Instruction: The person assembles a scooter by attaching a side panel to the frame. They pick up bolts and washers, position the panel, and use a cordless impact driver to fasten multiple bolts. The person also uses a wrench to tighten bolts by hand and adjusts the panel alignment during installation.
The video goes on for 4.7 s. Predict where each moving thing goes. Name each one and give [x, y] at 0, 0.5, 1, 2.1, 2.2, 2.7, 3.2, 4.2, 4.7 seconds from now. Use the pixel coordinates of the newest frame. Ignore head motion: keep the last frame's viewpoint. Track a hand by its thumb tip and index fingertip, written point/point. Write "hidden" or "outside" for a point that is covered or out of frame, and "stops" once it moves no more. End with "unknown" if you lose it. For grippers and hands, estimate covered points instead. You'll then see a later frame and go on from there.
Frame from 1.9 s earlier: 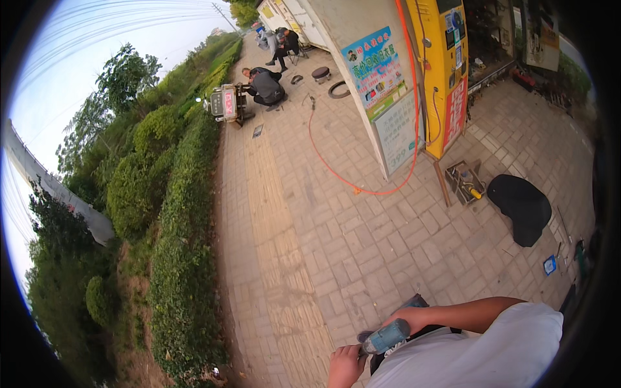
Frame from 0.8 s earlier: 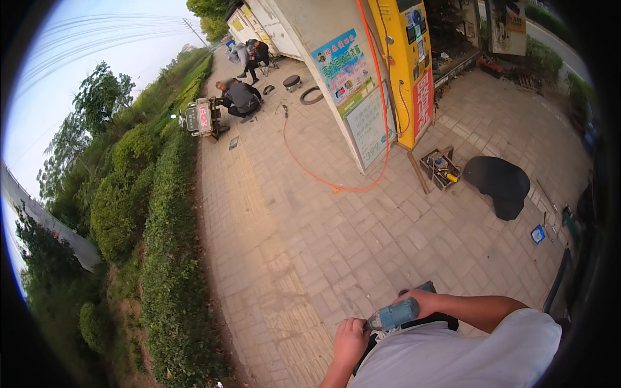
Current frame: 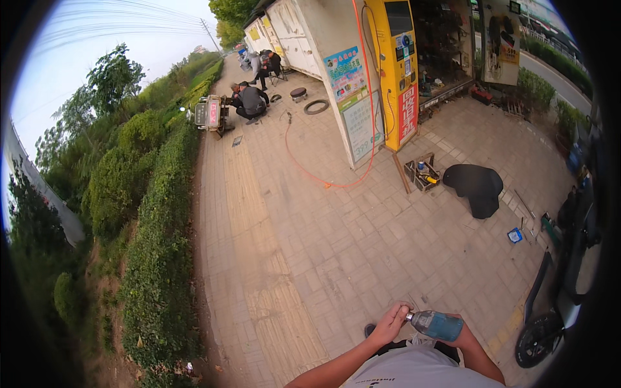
teal cordless impact driver: [440, 326] [471, 378] outside hidden hidden hidden hidden hidden hidden
short chrome socket: [409, 316] [434, 366] outside hidden hidden hidden hidden hidden hidden
left hand: [406, 310]/[412, 311] [451, 362]/[443, 371] outside unknown
right hand: [431, 340]/[432, 327] [472, 377]/[471, 369] outside unknown

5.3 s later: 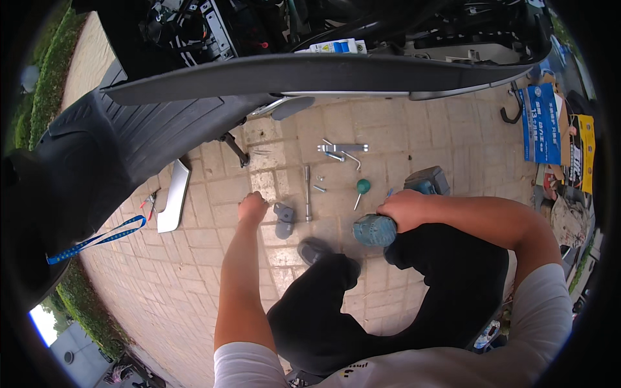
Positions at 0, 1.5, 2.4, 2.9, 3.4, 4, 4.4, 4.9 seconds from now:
teal cordless impact driver: [386, 223] [340, 229] [353, 182] [361, 179] [371, 190] [362, 210] stops
long socket extension bar: [308, 192] [277, 196] [318, 126] [325, 120] [322, 159] [315, 190] stops
grey scooter side body panel: [359, 78] [359, 78] [359, 78] [359, 78] [359, 78] [359, 78] [374, 66] [373, 41]
left hand: [266, 205]/[259, 200] [260, 184]/[269, 181] [315, 123]/[324, 120] [323, 119]/[331, 114] [318, 149]/[322, 150] [251, 117]/[263, 104] [255, 97]/[266, 94] [257, 105]/[263, 100]
right hand: [393, 229]/[387, 220] [362, 228]/[336, 207] [375, 185]/[364, 163] [376, 188]/[367, 164] [385, 197]/[371, 181] [344, 160]/[347, 148] [432, 43]/[413, 31] [452, 36]/[427, 14]

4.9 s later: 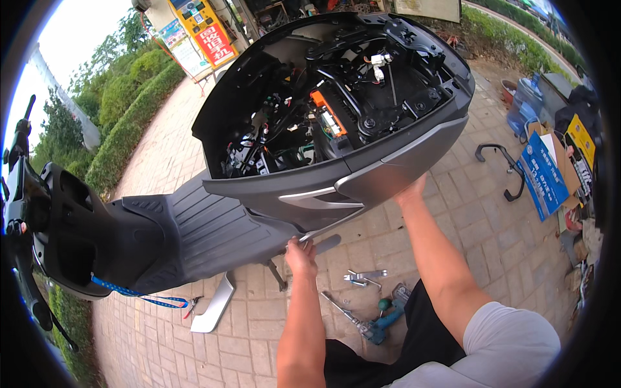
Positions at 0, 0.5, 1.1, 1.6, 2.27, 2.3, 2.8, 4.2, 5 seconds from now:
grey scooter side body panel: [349, 189] [340, 163] [344, 157] [351, 163] [342, 206] [341, 206] [368, 209] [378, 159] [382, 142]
left hand: [294, 239]/[299, 236] [282, 235]/[293, 241] [271, 237]/[285, 243] [272, 238]/[276, 248] [260, 232]/[262, 234] [260, 233]/[263, 235] [285, 245]/[302, 233] [296, 236]/[312, 229] [308, 227]/[323, 221]
right hand: [424, 159]/[404, 150] [421, 156]/[401, 147] [419, 155]/[401, 152] [418, 162]/[401, 161] [414, 153]/[388, 153] [414, 153]/[388, 151] [409, 144]/[390, 147] [425, 142]/[411, 145] [441, 129]/[426, 129]

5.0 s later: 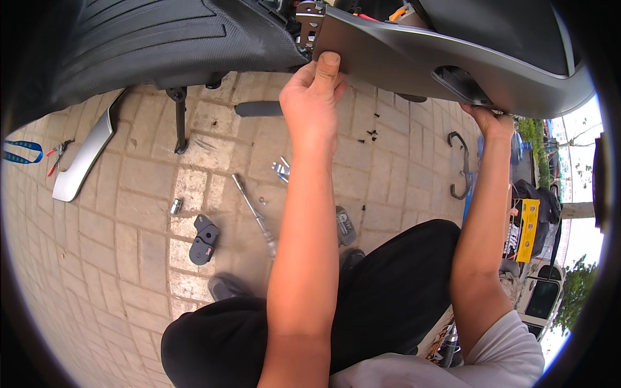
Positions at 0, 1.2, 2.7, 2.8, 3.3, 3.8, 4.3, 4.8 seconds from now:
teal cordless impact driver: [343, 231] [343, 231] [302, 249] [302, 249] [315, 219] [307, 195] stops
short chrome socket: [176, 206] [176, 206] [175, 205] [174, 203] [289, 110] hidden hidden hidden
long socket extension bar: [251, 206] [251, 206] [251, 206] [251, 206] [327, 154] [330, 130] [328, 131] [326, 126]
grey scooter side body panel: [456, 48] [484, 43] [318, 35] stops
left hand: [333, 49]/[331, 64] [326, 61]/[323, 71] [180, 210]/[170, 205] [181, 207]/[172, 203] [284, 99]/[291, 108] [294, 76]/[295, 81] [296, 71]/[296, 79] [285, 69]/[289, 71]
right hand: [505, 98]/[486, 82] [482, 96]/[465, 80] [305, 251]/[293, 238] [306, 253]/[293, 239] [318, 232]/[315, 205] [307, 207]/[307, 178] stops

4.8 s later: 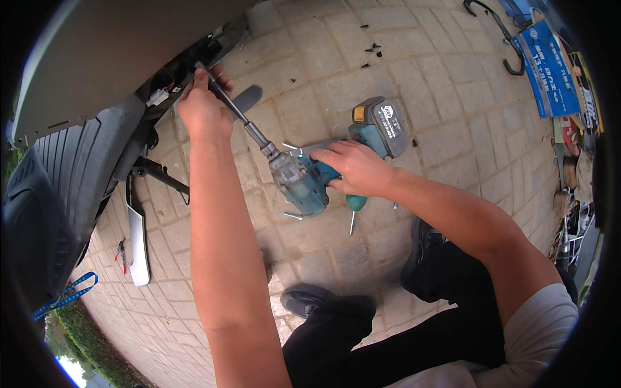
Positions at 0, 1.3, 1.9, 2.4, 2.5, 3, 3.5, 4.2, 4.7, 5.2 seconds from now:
teal cordless impact driver: [318, 175] [389, 251] [376, 259] [383, 246] stops
long socket extension bar: [236, 111] [278, 207] [287, 215] stops
grey scooter side body panel: [116, 48] [116, 48] [116, 48] [116, 48] [116, 48] [116, 48] outside [108, 8] hidden hidden
black metal bracket: [255, 266] [255, 266] [255, 266] [238, 251] [223, 210] [300, 52] [283, 14] [240, 13] outside outside
left hand: [199, 71]/[207, 67] [235, 180]/[242, 179] [253, 255]/[228, 243] [250, 248]/[221, 232] [233, 207]/[203, 187] [301, 50]/[265, 48] [193, 76]/[182, 85] [167, 81]/[170, 80] [135, 86]/[149, 74] [154, 85]/[157, 74]
right hand: [332, 185]/[313, 154] [402, 251]/[377, 238] [357, 267]/[353, 256] [262, 274]/[267, 247] [253, 238]/[261, 199] [322, 55]/[301, 61] [284, 14]/[280, 19] outside/[224, 4] [229, 2]/[219, 14] [216, 8]/[204, 17]

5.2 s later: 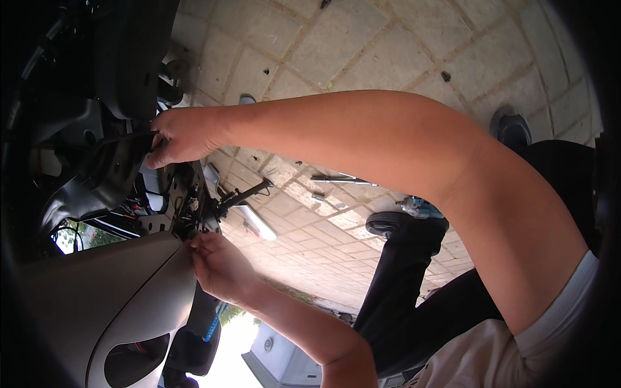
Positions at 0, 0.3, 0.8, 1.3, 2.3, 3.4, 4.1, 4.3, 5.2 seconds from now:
grey scooter side body panel: [112, 306] [112, 303] [120, 289] [172, 251] stops
black metal bracket: [131, 150] [132, 149] [140, 163] [172, 163] hidden [183, 168] stops
large silver bolt with washer: [333, 140] [333, 140] [333, 140] [333, 140] [338, 139] [193, 192] [183, 175] stops
left hand: [195, 253]/[188, 242] [193, 253]/[190, 241] [188, 254]/[184, 244] [271, 216]/[269, 204] [352, 128]/[337, 129] [200, 185]/[195, 181] [180, 173]/[184, 165] [184, 184]/[185, 176] [190, 192]/[187, 173]
right hand: [148, 167]/[150, 155] [152, 170]/[156, 159] [150, 188]/[158, 174] [145, 160]/[146, 151] [136, 130]/[139, 128] [132, 158]/[132, 143] [131, 155]/[132, 138] [130, 152]/[133, 137] [131, 148]/[138, 136]

